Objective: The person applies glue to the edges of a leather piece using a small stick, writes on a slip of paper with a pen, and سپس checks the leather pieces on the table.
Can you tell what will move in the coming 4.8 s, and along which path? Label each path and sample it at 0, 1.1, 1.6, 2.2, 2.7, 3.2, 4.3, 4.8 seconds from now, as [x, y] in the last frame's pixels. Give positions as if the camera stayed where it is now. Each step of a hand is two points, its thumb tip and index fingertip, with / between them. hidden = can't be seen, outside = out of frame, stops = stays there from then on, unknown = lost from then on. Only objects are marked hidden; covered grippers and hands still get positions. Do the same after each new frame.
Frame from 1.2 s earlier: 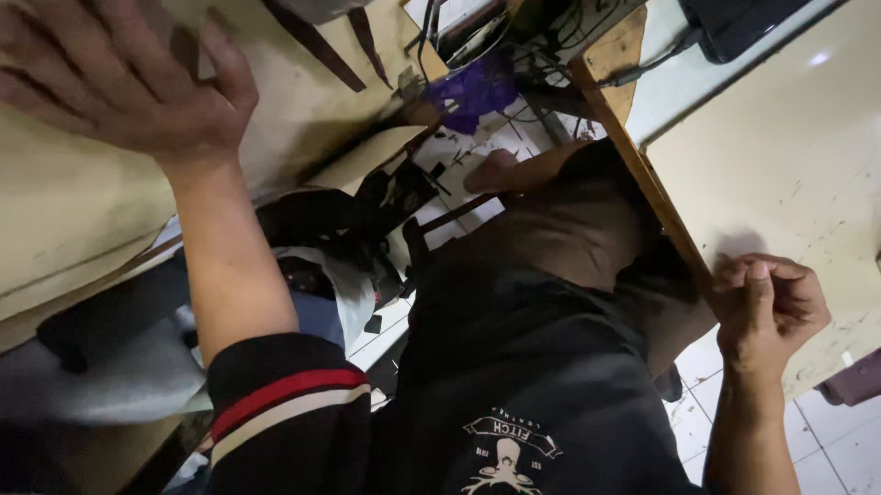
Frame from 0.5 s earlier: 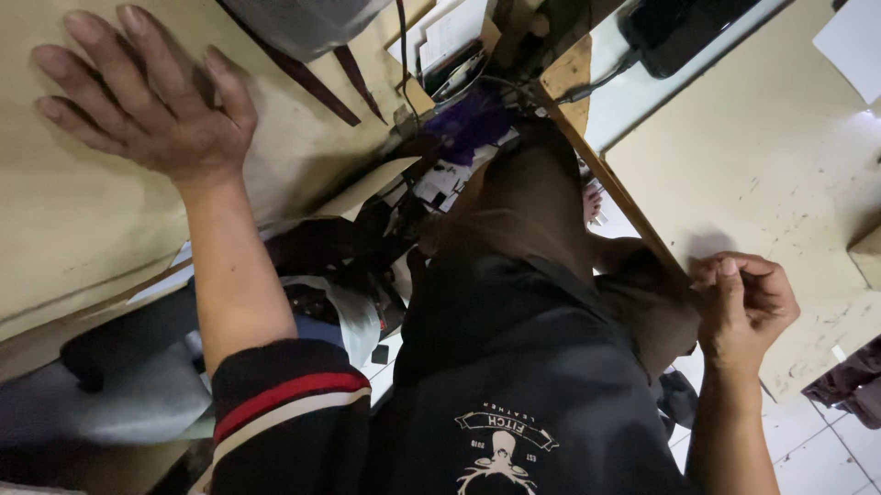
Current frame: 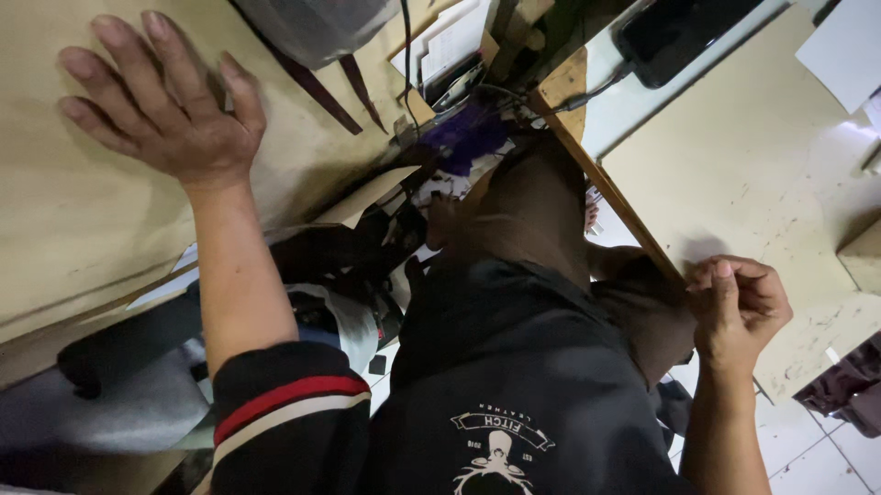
left hand: [222, 63]/[158, 29] [172, 50]/[101, 29] [171, 47]/[100, 25] [152, 42]/[64, 22] [172, 40]/[98, 26] [172, 45]/[122, 64] [179, 50]/[134, 65] [179, 43]/[105, 15]
right hand: [725, 263]/[717, 271] [730, 272]/[720, 277] [729, 276]/[721, 278] [738, 280]/[730, 287] [744, 297]/[734, 300] [644, 320]/[639, 320] [609, 286]/[603, 290] [620, 241]/[624, 222]

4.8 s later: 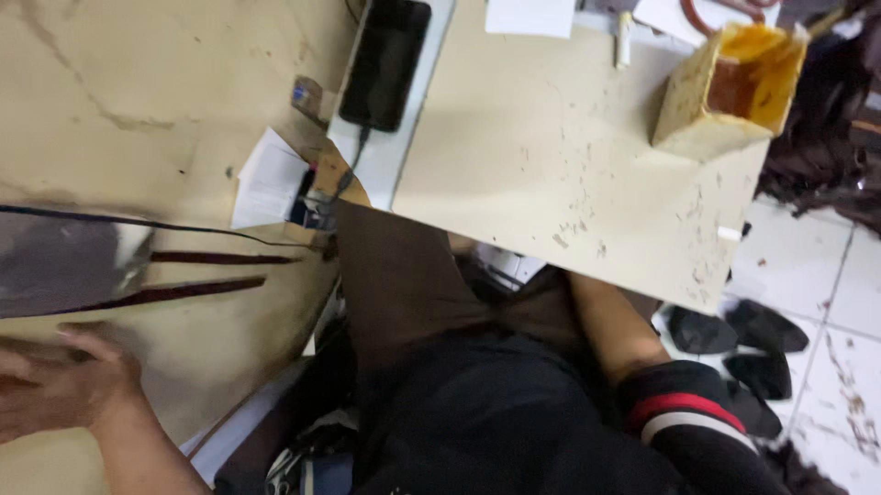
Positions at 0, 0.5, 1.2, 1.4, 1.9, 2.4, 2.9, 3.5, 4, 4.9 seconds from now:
dark pen: hidden hidden [449, 312] [431, 318] [353, 238] [306, 191] [304, 184] hidden hidden hidden
left hand: [57, 332]/outside [53, 334]/outside [429, 332]/[413, 293] [414, 323]/[420, 319] [274, 235]/[276, 246] [295, 200]/[297, 200] [304, 185]/[304, 190] [291, 172]/[296, 208] outside outside
right hand: [514, 240]/[516, 219] [525, 209]/[517, 189] [481, 319]/[479, 317] [461, 337]/[452, 329] [544, 256]/[537, 246] [582, 236]/[579, 230] [582, 228]/[579, 227] [567, 176]/[566, 160] [588, 85]/[603, 56] [583, 64]/[602, 56]

